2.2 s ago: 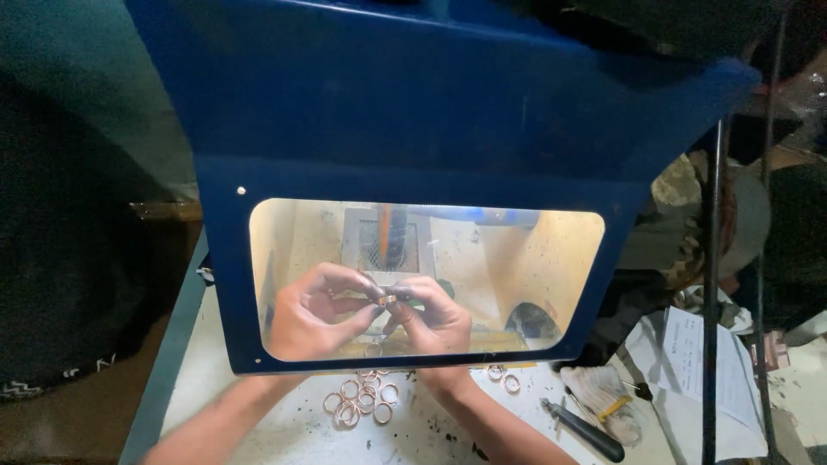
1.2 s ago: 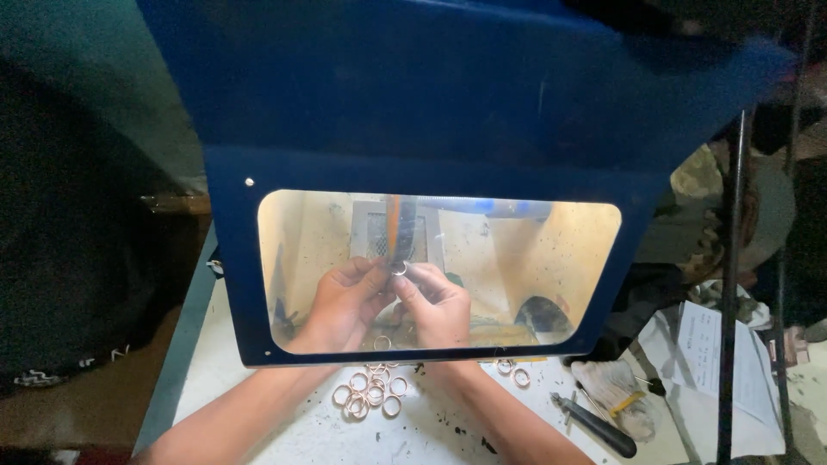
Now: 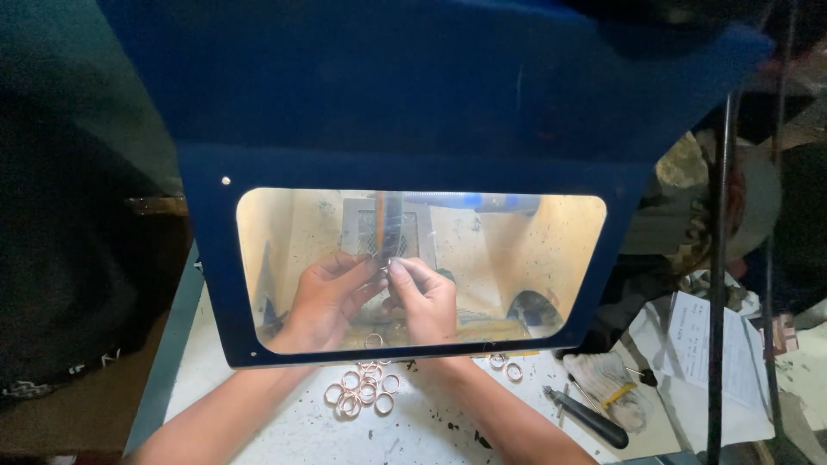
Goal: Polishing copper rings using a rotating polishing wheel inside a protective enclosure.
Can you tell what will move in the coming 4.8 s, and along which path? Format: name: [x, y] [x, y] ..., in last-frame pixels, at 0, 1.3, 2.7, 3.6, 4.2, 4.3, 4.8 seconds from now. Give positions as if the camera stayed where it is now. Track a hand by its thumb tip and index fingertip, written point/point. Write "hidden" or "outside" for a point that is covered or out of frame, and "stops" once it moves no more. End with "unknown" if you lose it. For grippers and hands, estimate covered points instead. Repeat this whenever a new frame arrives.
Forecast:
left hand: [381, 264]/[374, 264] [375, 255]/[375, 245] [383, 265]/[376, 261] [379, 277]/[370, 265] [383, 256]/[377, 260] [380, 254]/[376, 260] [371, 269]/[360, 260]
right hand: [389, 265]/[378, 264] [372, 276]/[373, 257] [383, 267]/[377, 258] [372, 291]/[373, 270] [386, 270]/[384, 257] [382, 271]/[382, 258] [362, 282]/[364, 261]

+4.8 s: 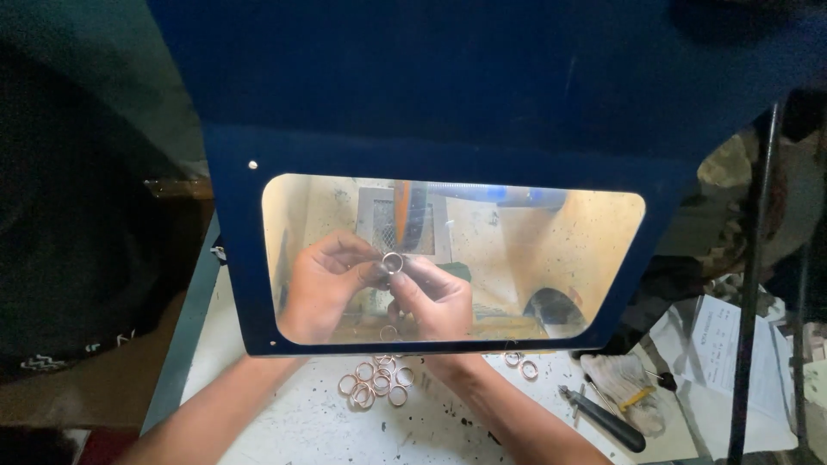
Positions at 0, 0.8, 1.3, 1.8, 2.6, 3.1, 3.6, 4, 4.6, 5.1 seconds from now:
copper ring: [392, 262] [399, 270] [396, 259] [396, 255] [438, 291] [514, 361] stops
copper ring: [389, 335] [389, 335] [389, 335] [389, 335] [389, 335] [389, 335] [389, 335] [381, 326] [396, 260] [406, 256]
left hand: [391, 260]/[378, 250] [399, 273]/[396, 262] [399, 260]/[395, 251] [398, 259]/[391, 241] [385, 272]/[386, 263] [384, 268]/[386, 263] [381, 271]/[383, 259] [381, 270]/[384, 262] [395, 258]/[394, 243] [406, 252]/[402, 243]
right hand: [381, 273]/[383, 252] [403, 275]/[396, 262] [391, 268]/[388, 254] [392, 270]/[392, 254] [445, 283]/[433, 276] [529, 357]/[507, 347] [409, 350]/[404, 339] [400, 331]/[399, 340] [407, 259]/[401, 257] [412, 256]/[410, 249]

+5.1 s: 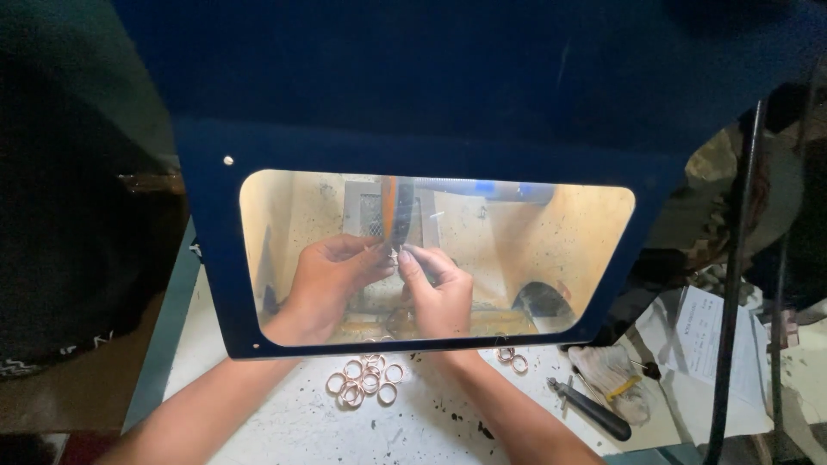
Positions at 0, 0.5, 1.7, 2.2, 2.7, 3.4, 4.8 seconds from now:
copper ring: [393, 254] [385, 249] [383, 271] [385, 256] [380, 252] [383, 274] [392, 253]
left hand: [393, 250]/[389, 240] [383, 234]/[384, 230] [379, 273]/[383, 256] [385, 248]/[386, 245] [381, 242]/[379, 237] [386, 285]/[383, 257] [393, 254]/[387, 252]
right hand: [400, 253]/[398, 245] [392, 258]/[387, 242] [385, 280]/[382, 262] [397, 257]/[389, 245] [389, 257]/[381, 245] [387, 280]/[385, 257] [400, 254]/[399, 244]

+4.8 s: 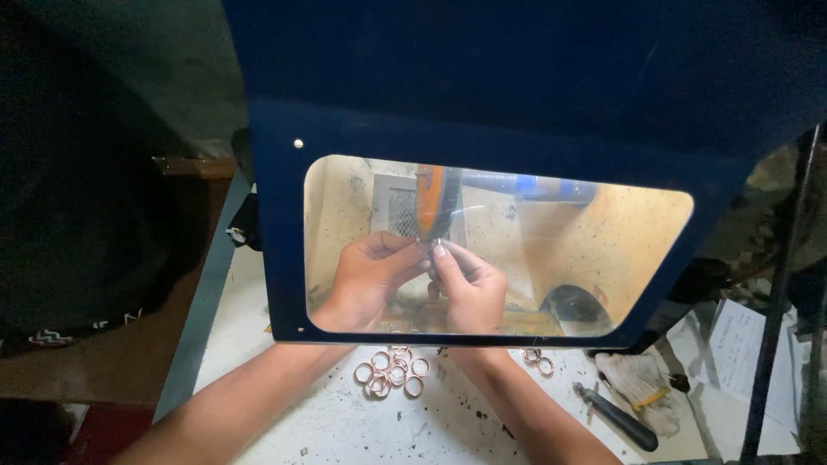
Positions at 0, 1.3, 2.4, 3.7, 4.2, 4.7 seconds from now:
copper ring: [432, 245] [430, 265] [423, 249] [418, 273] [430, 268] [427, 250]
left hand: [430, 247]/[423, 245] [430, 280]/[430, 242] [418, 237]/[412, 222] [414, 281]/[418, 263] [435, 279]/[425, 256] [427, 240]/[425, 239]
right hand: [438, 248]/[436, 237] [437, 272]/[427, 251] [419, 257]/[412, 234] [423, 286]/[429, 257] [433, 269]/[430, 261] [431, 257]/[426, 243]

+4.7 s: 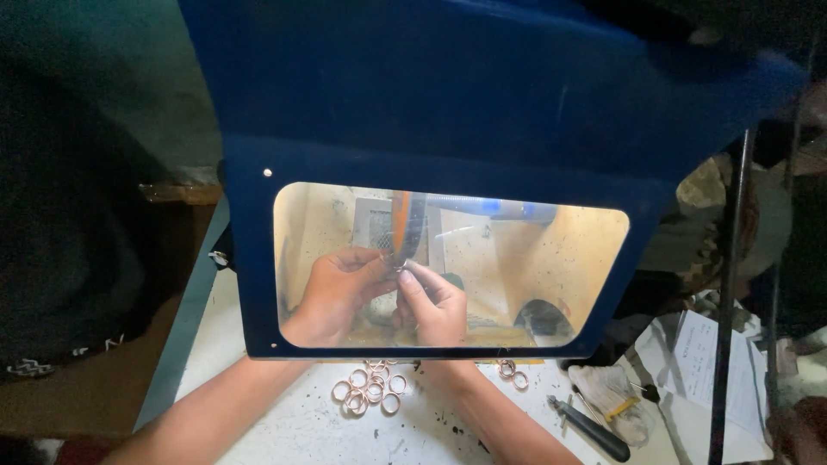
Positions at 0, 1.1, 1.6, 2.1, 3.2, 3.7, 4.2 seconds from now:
copper ring: [401, 267] [398, 286] [398, 267] [393, 283] [391, 278] [393, 262] [399, 276]
left hand: [399, 257]/[399, 257] [394, 295]/[400, 273] [390, 258]/[392, 259] [393, 290]/[398, 268] [388, 280]/[391, 263] [395, 260]/[394, 255] [392, 279]/[395, 272]
right hand: [404, 274]/[400, 261] [404, 293]/[392, 274] [405, 269]/[390, 267] [397, 293]/[387, 273] [392, 285]/[386, 266] [397, 272]/[391, 259] [408, 281]/[394, 274]

